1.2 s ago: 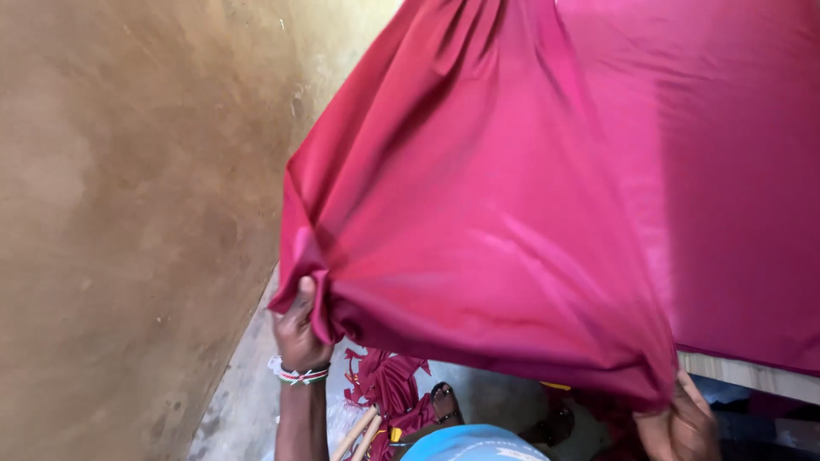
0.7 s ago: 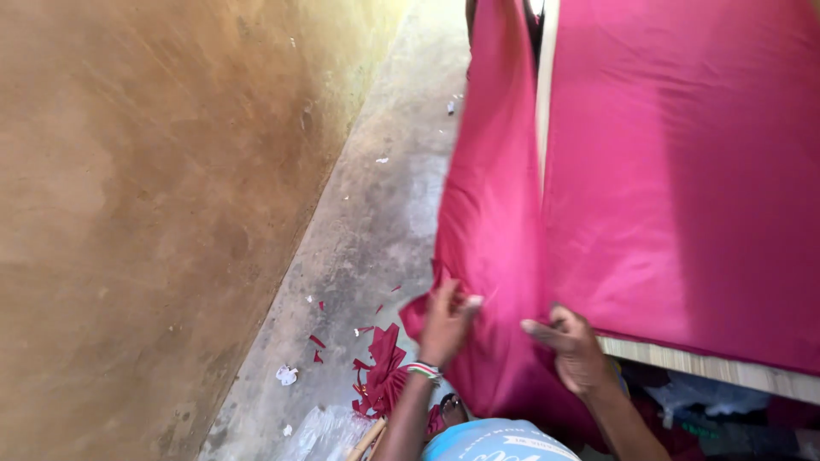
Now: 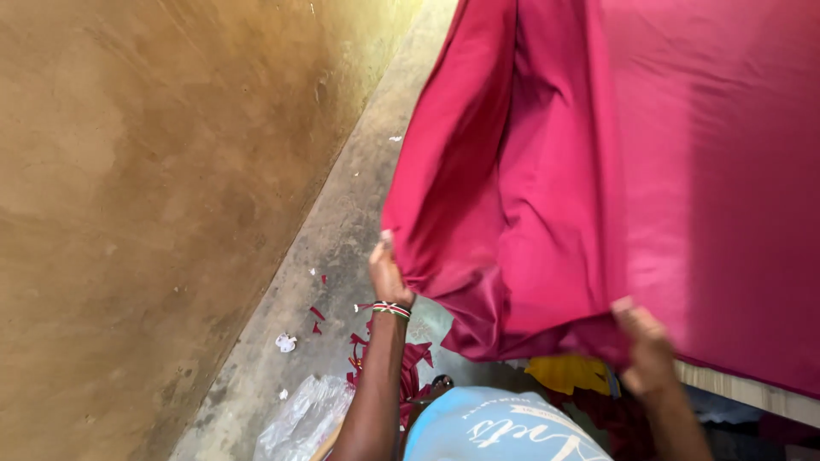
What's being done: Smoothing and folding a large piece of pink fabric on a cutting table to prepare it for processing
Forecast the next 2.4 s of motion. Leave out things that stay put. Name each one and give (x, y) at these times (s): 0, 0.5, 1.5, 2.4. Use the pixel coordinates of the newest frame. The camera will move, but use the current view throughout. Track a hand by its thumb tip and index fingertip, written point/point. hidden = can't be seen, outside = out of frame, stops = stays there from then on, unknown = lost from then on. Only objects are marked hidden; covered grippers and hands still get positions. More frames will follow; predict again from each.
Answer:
large pink fabric piece: (506, 192) (552, 212) (500, 282) (535, 169)
left hand: (398, 238)/(407, 233) (367, 271)/(375, 252) (536, 292)/(531, 277) (519, 290)/(519, 304)

